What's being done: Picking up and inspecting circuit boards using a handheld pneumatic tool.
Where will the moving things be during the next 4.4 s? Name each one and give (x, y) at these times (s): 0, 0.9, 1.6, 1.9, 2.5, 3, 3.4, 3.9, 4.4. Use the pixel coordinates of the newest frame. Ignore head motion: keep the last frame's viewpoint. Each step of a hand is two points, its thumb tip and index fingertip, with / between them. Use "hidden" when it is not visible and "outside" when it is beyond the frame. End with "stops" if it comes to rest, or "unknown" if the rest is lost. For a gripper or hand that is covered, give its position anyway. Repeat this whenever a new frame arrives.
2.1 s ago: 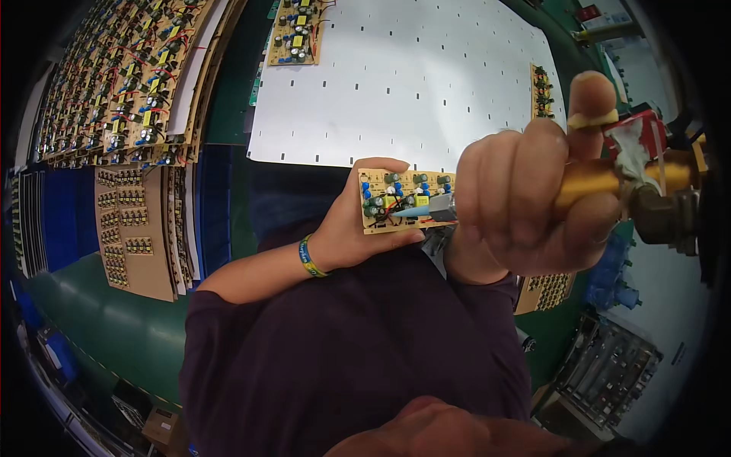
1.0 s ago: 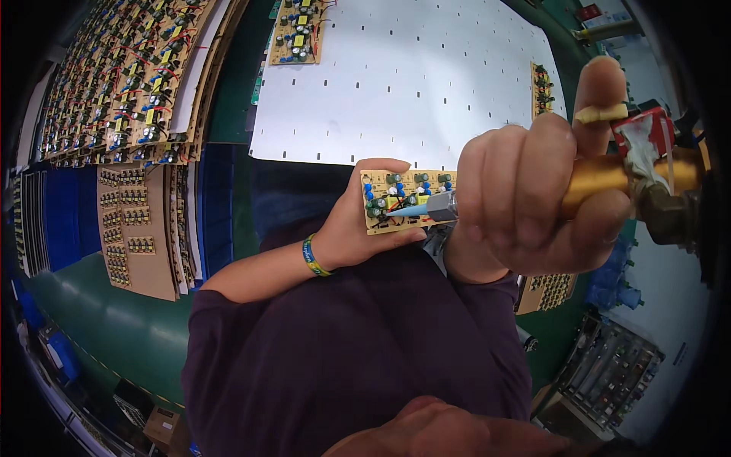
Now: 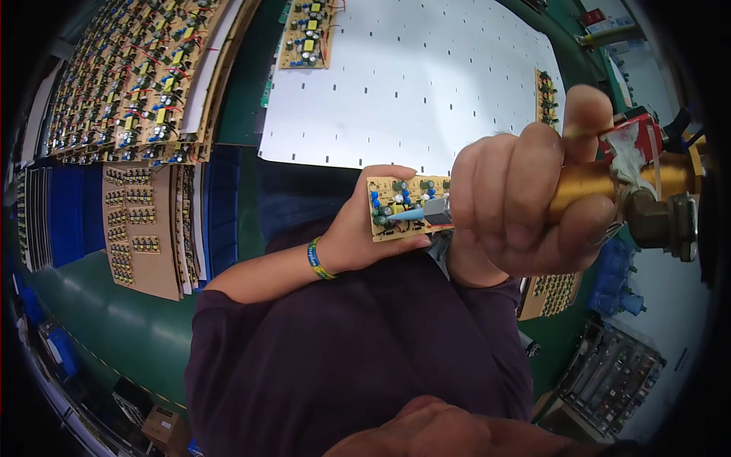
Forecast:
gold pneumatic glue dispenser with blue nozzle: (585, 190) (612, 198) (582, 209) (594, 212) (588, 189) (599, 195) (606, 202) (608, 212) (602, 240)
circuit board with yellow transformers: (416, 207) (412, 73) stops
circuit board with yellow transformers: hidden outside outside outside outside (490, 48) stops
left hand: (424, 245)/(409, 175) outside outside outside outside unknown
right hand: (618, 232)/(585, 64) (624, 230)/(594, 143) (581, 202)/(577, 176) (594, 216)/(589, 175) (594, 196)/(579, 150) (588, 215)/(592, 164) (605, 225)/(598, 169) (607, 233)/(598, 176) (604, 255)/(600, 197)

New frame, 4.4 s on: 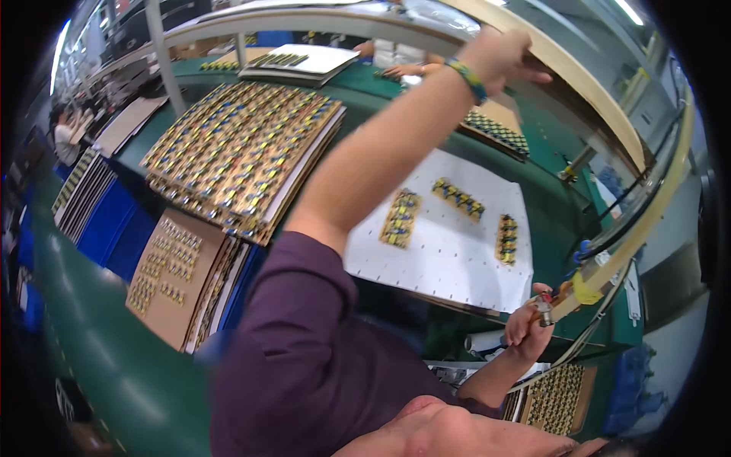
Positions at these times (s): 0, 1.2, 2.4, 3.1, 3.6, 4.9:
gold pneumatic glue dispenser with blue nozzle: (541, 312) (518, 278) (518, 281) (520, 283) (520, 282) (473, 206)
circuit board with yellow transformers: (458, 199) (458, 199) (458, 201) (470, 185) (392, 245) (384, 277)
brown cardboard sheet: (548, 63) (237, 147) (254, 145) stops
left hand: (527, 37)/(535, 43) (153, 169)/(146, 190) (432, 197)/(444, 176) (477, 190)/(490, 161) (377, 266)/(397, 195) (376, 292)/(391, 250)
right hand: (540, 319)/(537, 282) (515, 288)/(520, 249) (517, 291)/(514, 253) (519, 292)/(518, 255) (521, 290)/(520, 253) (483, 212)/(469, 172)

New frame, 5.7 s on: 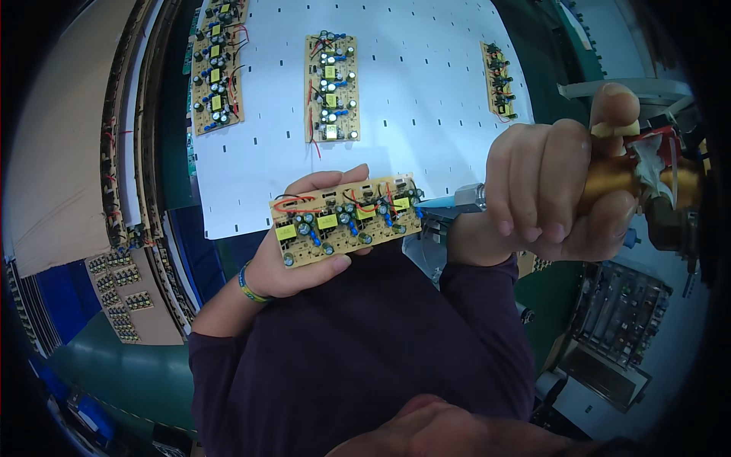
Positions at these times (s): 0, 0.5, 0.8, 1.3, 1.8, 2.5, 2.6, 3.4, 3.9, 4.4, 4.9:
gold pneumatic glue dispenser with blue nozzle: (608, 182) (595, 177) (597, 178) (600, 185) (602, 193) (582, 207) (583, 209) (570, 211) (575, 214) (581, 220) (549, 234)
circuit board with yellow transformers: (346, 219) (351, 224) (357, 228) (357, 230) (367, 234) (367, 236) (368, 235) (373, 229) (367, 223) (371, 223) (377, 222)
left hand: (347, 259)/(341, 171) (349, 268)/(348, 184) (354, 268)/(358, 193) (353, 271)/(359, 196) (365, 270)/(376, 197) (367, 272)/(376, 196) (367, 273)/(376, 196) (377, 267)/(379, 187) (372, 260)/(369, 174) (376, 263)/(372, 175) (382, 263)/(378, 181)

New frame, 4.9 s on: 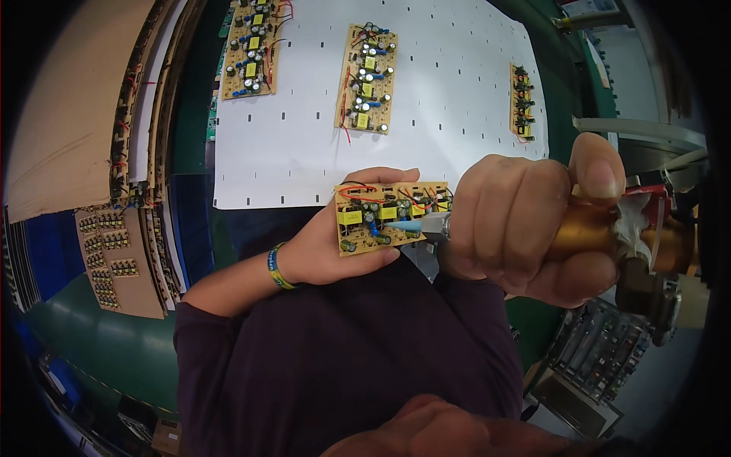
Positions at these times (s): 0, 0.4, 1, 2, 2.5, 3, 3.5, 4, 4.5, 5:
gold pneumatic glue dispenser with blue nozzle: (585, 231) (591, 235) (590, 215) (593, 218) (583, 230) (591, 237) (586, 242) (587, 255) (578, 268) (616, 257)
circuit board with yellow transformers: (394, 216) (394, 218) (393, 222) (396, 226) (400, 224) (403, 225) (403, 223) (404, 222) (405, 222) (385, 233)
right hand: (602, 285)/(600, 146) (600, 294)/(611, 146) (610, 268)/(607, 123) (616, 269)/(617, 105) (604, 283)/(607, 119) (616, 299)/(623, 120) (606, 312)/(624, 158) (607, 322)/(634, 150) (595, 336)/(621, 203) (635, 306)/(650, 120)

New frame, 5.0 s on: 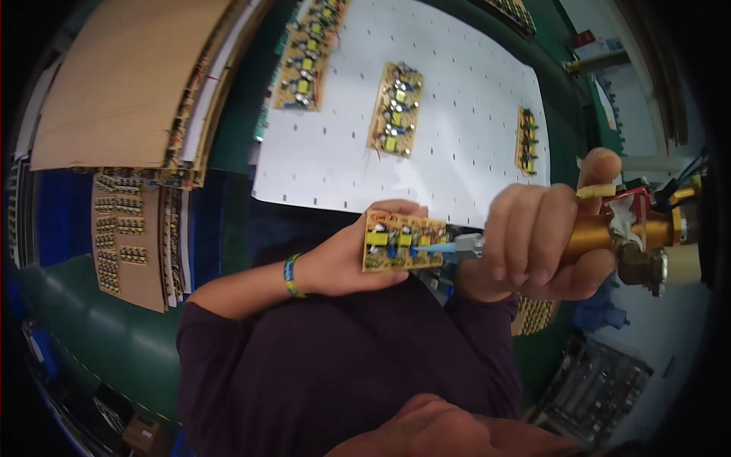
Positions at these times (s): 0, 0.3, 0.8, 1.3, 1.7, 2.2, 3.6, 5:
gold pneumatic glue dispenser with blue nozzle: (588, 234) (600, 234) (582, 219) (574, 214) (577, 222) (580, 228) (574, 215) (564, 227)
circuit board with yellow transformers: (396, 110) (396, 110) (396, 110) (396, 110) (396, 110) (398, 141) outside outside
circuit board with yellow transformers: (404, 242) (180, 127) outside outside outside stops
circuit board with yellow transformers: hidden outside outside outside outside outside outside (445, 29)
left hand: (403, 277)/(417, 207) (126, 102)/(194, 47) outside outside outside (425, 121)/(428, 63) outside (453, 26)/(461, 24)
right hand: (612, 273)/(606, 132) (612, 258)/(602, 168) (585, 233)/(580, 169) (578, 227)/(571, 164) (584, 232)/(573, 168) (590, 250)/(578, 171) (577, 223)/(574, 166) (560, 226)/(563, 194)

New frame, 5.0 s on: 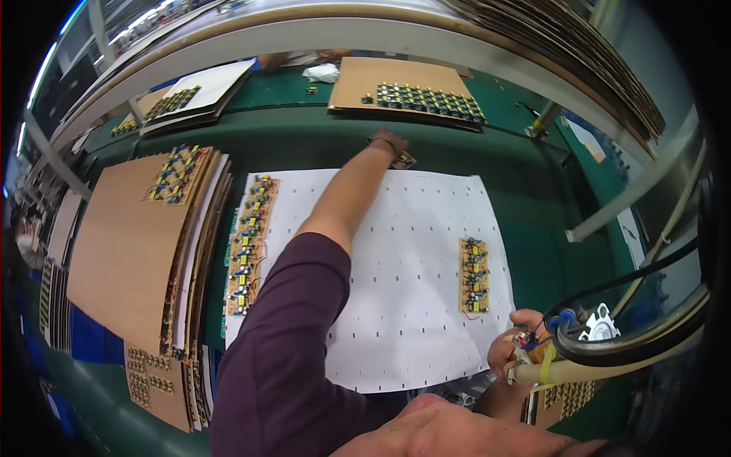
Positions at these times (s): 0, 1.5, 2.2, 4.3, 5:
gold pneumatic glue dispenser with blue nozzle: (521, 355) (397, 408) (356, 413) (349, 420) (332, 423)
circuit board with yellow transformers: (399, 158) (291, 366) hidden (310, 388) (317, 390)
left hand: (398, 156)/(407, 149) (288, 395)/(277, 338) unknown
right hand: (511, 361)/(520, 316) (415, 430)/(377, 307) (375, 447)/(339, 322) (364, 437)/(322, 339) (352, 439)/(304, 363)

